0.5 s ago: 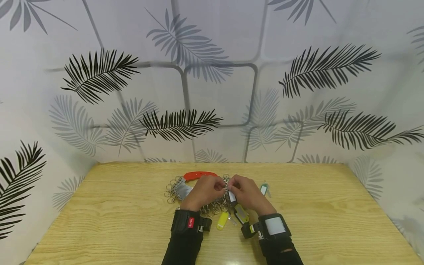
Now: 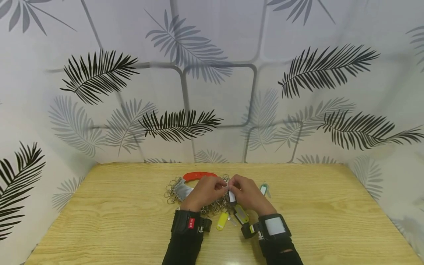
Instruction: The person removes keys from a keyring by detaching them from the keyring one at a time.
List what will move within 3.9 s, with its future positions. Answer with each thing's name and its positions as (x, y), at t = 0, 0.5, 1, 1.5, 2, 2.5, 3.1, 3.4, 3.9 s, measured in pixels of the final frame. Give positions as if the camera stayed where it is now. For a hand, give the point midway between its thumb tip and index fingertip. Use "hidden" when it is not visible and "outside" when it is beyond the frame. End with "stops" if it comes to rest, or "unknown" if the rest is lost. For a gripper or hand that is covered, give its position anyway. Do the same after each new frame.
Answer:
key with black tag: (232, 197) (231, 197) (257, 189) (278, 190) (282, 191) stops
key with yellow tag: (241, 213) (241, 213) (241, 213) (241, 213) (241, 213) (241, 213) (240, 213) (241, 205) (240, 199)
right hand: (228, 183) (228, 183) (257, 174) (280, 180) (285, 181) (263, 176) (236, 198) (237, 190) (235, 183)

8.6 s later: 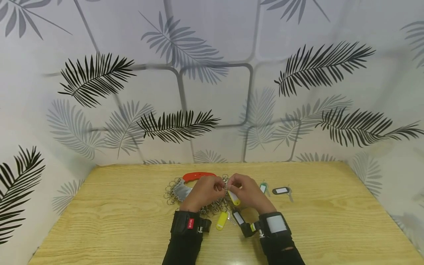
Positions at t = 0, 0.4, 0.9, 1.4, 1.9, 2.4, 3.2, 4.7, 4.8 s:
key with yellow tag: (234, 197) (233, 196) (234, 197) (233, 197) (234, 197) (233, 198) (234, 198) (255, 193) (257, 194)
right hand: (227, 182) (228, 182) (227, 182) (227, 182) (227, 183) (227, 183) (227, 184) (253, 178) (255, 179)

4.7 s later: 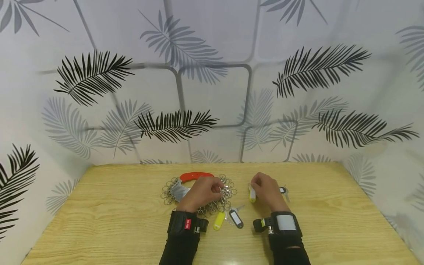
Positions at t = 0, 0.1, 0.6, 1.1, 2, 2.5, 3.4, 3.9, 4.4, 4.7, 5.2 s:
key with black tag: (236, 218) (236, 218) (236, 218) (236, 218) (237, 199) (232, 193) (229, 195) stops
right hand: (250, 179) (252, 179) (253, 179) (245, 181) (235, 186) (227, 179) stops

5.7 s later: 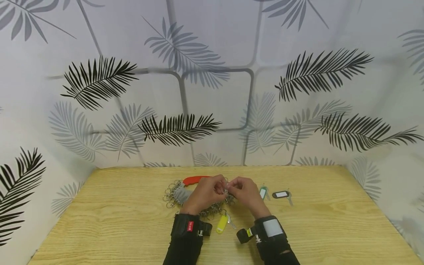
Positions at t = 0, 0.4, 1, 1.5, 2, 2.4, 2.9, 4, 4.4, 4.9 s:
key with black tag: (230, 196) (233, 196) (233, 197) (234, 197) (233, 198) (232, 198) (232, 197) (232, 197) (231, 198) (241, 195)

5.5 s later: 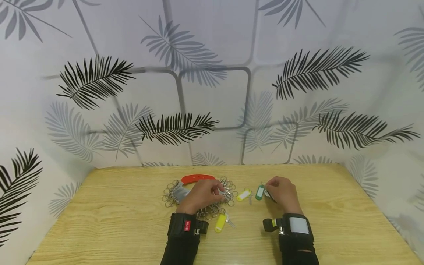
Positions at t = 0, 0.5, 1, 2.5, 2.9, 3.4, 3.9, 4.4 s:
key with black tag: (269, 196) (274, 199) stops
key with yellow tag: (221, 222) (221, 222) (221, 222) (232, 203) (231, 199) stops
right hand: (263, 182) (268, 185) (265, 183) (224, 187) (222, 186) stops

